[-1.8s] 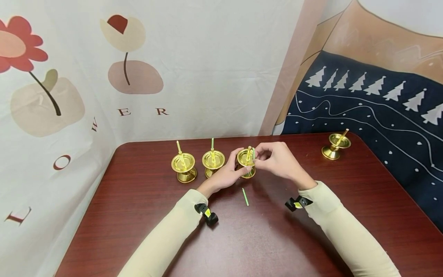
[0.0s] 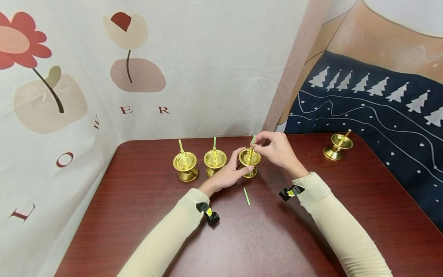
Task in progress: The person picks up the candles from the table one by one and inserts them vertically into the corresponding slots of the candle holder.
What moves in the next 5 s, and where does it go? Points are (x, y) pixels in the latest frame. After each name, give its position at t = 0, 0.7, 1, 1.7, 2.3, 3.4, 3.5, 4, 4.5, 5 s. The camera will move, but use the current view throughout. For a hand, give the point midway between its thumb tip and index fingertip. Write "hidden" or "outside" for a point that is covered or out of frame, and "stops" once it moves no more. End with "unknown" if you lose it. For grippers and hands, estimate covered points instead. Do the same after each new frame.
gold candle holder: (338, 147) (338, 147) (338, 147) (338, 147) (338, 147) (338, 147) (338, 147) (339, 146) (338, 147) (322, 150)
right hand: (248, 146) (248, 146) (247, 145) (248, 145) (247, 145) (284, 147) (296, 146) (342, 141) (337, 140) (319, 143)

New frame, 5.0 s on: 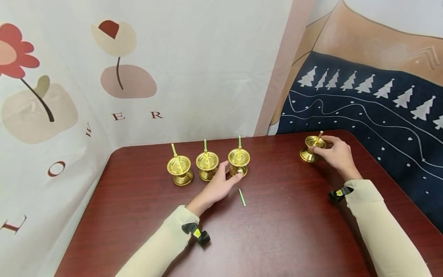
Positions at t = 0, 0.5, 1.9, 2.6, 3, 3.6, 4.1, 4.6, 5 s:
thin green candle: (242, 198) (242, 198) (242, 198) (242, 198) (242, 196) (254, 205) (275, 193) (277, 155) (276, 143)
gold candle holder: (313, 148) (296, 153) (268, 166) stops
left hand: (230, 167) (237, 175) (259, 162) stops
right hand: (311, 142) (294, 148) (266, 161) (244, 200) (239, 203) (254, 208) (274, 196) (273, 161) (268, 148)

